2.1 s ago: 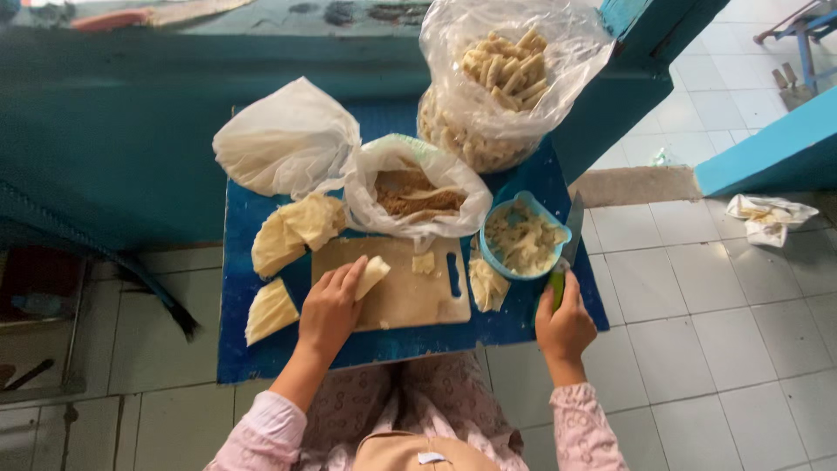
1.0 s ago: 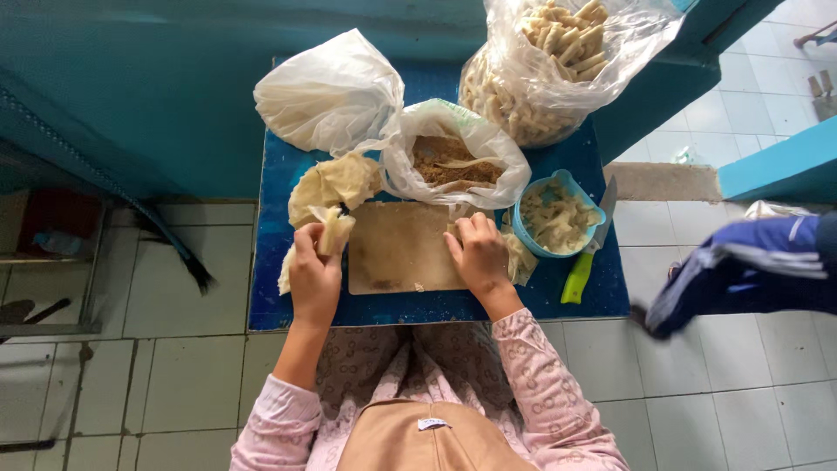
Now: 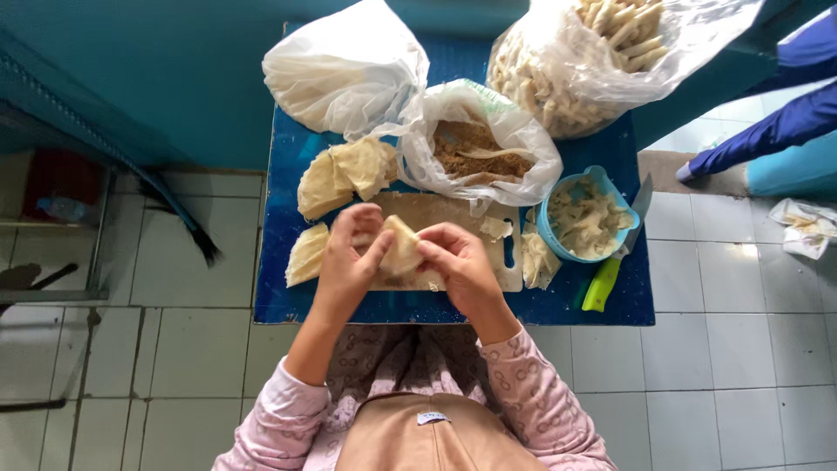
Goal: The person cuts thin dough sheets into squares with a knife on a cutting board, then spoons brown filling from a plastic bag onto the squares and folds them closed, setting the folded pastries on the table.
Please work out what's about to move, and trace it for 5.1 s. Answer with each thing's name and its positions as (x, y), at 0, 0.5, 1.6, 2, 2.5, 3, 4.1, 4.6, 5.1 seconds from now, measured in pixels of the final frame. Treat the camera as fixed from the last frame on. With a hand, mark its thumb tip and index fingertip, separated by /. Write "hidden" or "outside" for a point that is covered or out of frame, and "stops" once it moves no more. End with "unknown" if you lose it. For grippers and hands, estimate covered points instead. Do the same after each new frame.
thin dough square: (399, 246) (406, 234) (346, 266) (385, 265) (439, 256) (436, 257) (409, 222) (417, 220) (417, 220)
left hand: (388, 236)/(377, 213) (391, 252)/(401, 226) (333, 259)/(338, 248) (372, 261)/(371, 235) (425, 257)/(422, 235) (426, 259)/(421, 255) (378, 256)/(383, 228) (319, 249)/(316, 239) (348, 229)/(353, 217)
right hand: (422, 243)/(414, 236) (404, 247)/(408, 238) (415, 218)/(413, 212) (400, 259)/(397, 255) (455, 254)/(458, 238) (449, 253)/(454, 249) (429, 218)/(426, 212) (336, 221)/(339, 217) (363, 222)/(362, 221)

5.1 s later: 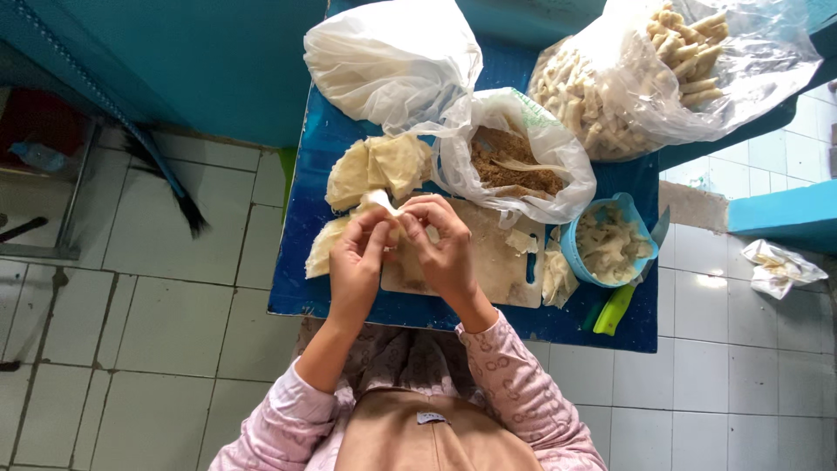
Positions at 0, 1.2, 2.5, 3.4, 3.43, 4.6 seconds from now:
thin dough square: (379, 207) (410, 268) (446, 237) hidden hidden (442, 246)
thin dough square: hidden hidden hidden (366, 249) (369, 249) (412, 283)
left hand: (385, 223)/(388, 210) (408, 251)/(426, 220) (441, 247)/(442, 227) (353, 265)/(352, 249) (357, 265)/(355, 247) (404, 275)/(401, 268)
right hand: (406, 219)/(404, 217) (454, 257)/(455, 242) (461, 244)/(465, 242) (389, 231)/(383, 231) (390, 233)/(384, 232) (478, 282)/(493, 269)

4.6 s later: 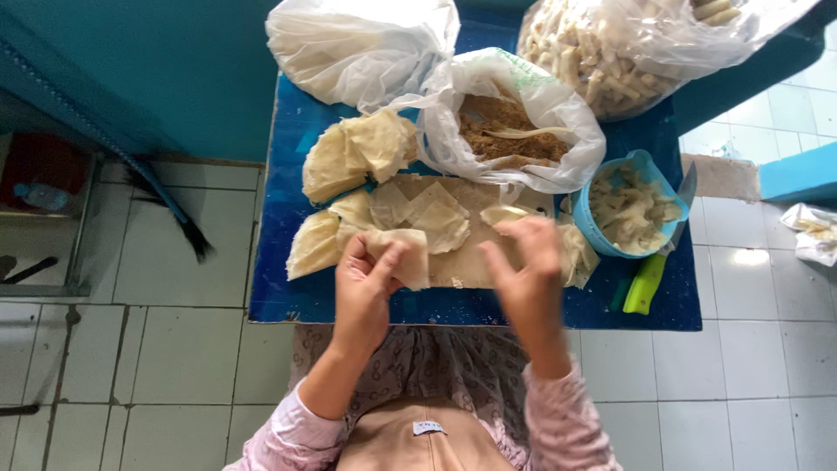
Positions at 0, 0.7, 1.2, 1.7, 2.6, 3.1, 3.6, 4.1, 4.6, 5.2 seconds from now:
thin dough square: (403, 255) (441, 231) (445, 232) (445, 232) hidden hidden hidden hidden hidden hidden
thin dough square: (504, 216) (504, 216) (507, 209) (465, 266) (436, 235) (445, 244) stops
thin dough square: hidden hidden hidden hidden hidden (356, 228) (358, 218) (394, 249) (420, 270) (513, 260)
left hand: (395, 249)/(392, 242) (425, 242)/(421, 225) (430, 252)/(429, 239) (440, 264)/(448, 252) (421, 250)/(419, 241) (345, 238)/(334, 227) (332, 234)/(333, 222) (380, 255)/(384, 241) (404, 269)/(404, 263) (501, 264)/(485, 252)
right hand: (484, 248)/(501, 229) (457, 237)/(461, 229) (504, 224)/(509, 220) (495, 256)/(490, 239) (451, 233)/(455, 227) (372, 235)/(375, 224) (376, 213)/(367, 210) (412, 253)/(399, 238) (434, 273)/(435, 262) (545, 224)/(547, 209)

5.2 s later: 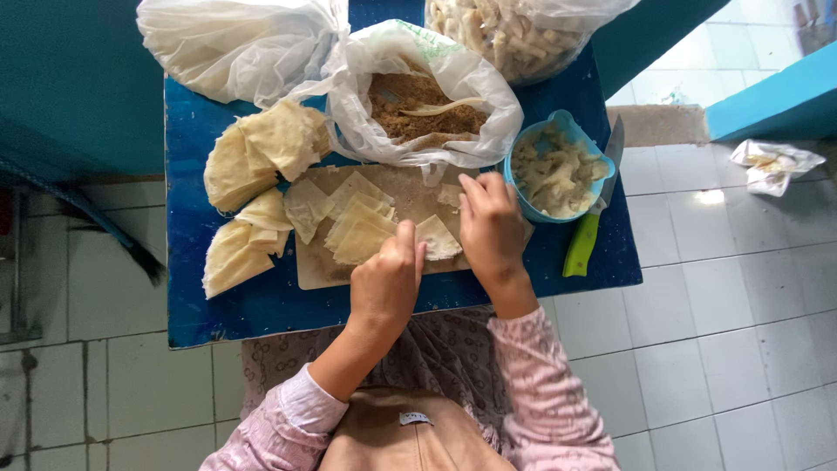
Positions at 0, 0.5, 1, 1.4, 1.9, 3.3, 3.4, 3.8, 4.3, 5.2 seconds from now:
small dough scrap: (451, 196) (458, 205) (456, 221) (435, 237) (439, 237) hidden hidden hidden hidden hidden
left hand: (424, 245)/(406, 234) (432, 214)/(436, 191) (454, 227)/(454, 217) (432, 255)/(419, 247) (437, 252)/(426, 230) (433, 279)/(436, 260) (435, 281)/(438, 262) (430, 285)/(434, 259) (426, 273)/(434, 252) (432, 254)/(421, 237)
right hand: (462, 197)/(461, 181) (473, 207)/(472, 198) (462, 229)/(465, 224) (439, 257)/(448, 255) (452, 248)/(461, 248) (546, 234)/(555, 216) (545, 234)/(550, 219) (493, 254)/(473, 233) (478, 258)/(444, 226) (496, 253)/(506, 233)

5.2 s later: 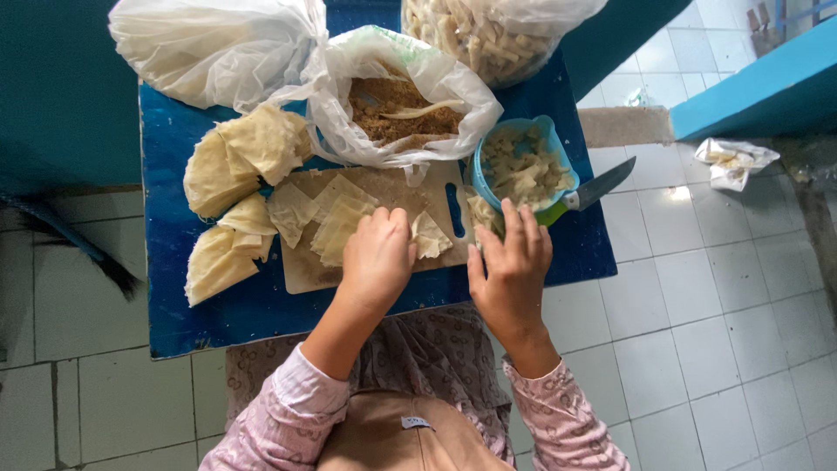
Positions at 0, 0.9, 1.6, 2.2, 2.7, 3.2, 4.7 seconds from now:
clear plastic spoon: (417, 111) (408, 102) (411, 104) (430, 105) (409, 99) (425, 102) (458, 239)
left hand: (412, 247)/(401, 231) (405, 238)/(398, 230) (409, 223)/(399, 221) (410, 231)/(398, 232) (405, 230)/(395, 230) (403, 230)/(395, 229) (405, 239)/(398, 235)
right hand: (475, 243)/(483, 222) (413, 77)/(420, 80) (414, 94)/(414, 76) (439, 94)/(442, 91) (419, 89)/(416, 91) (436, 88)/(427, 93) (485, 235)/(473, 234)

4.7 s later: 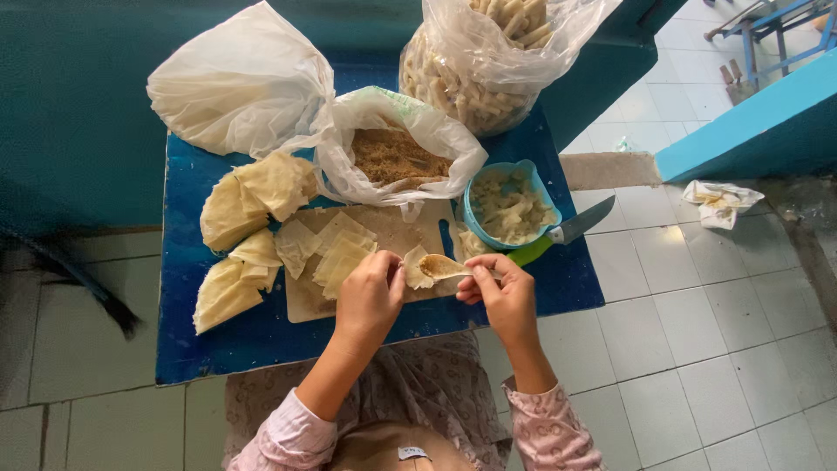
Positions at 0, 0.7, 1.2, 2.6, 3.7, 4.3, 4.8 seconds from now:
clear plastic spoon: (454, 270) (445, 272) (454, 263) (409, 177) stops
left hand: (403, 268)/(397, 264) (403, 268)/(399, 264) (407, 271)/(406, 268) (410, 270)/(405, 265) (409, 294)/(410, 276) (413, 271)/(404, 264) (405, 271)/(400, 267)
right hand: (478, 264)/(467, 264) (458, 282)/(453, 271) (477, 264)/(466, 260) (424, 270)/(435, 224) (423, 272)/(441, 248) (420, 272)/(433, 241) (418, 271)/(431, 246)

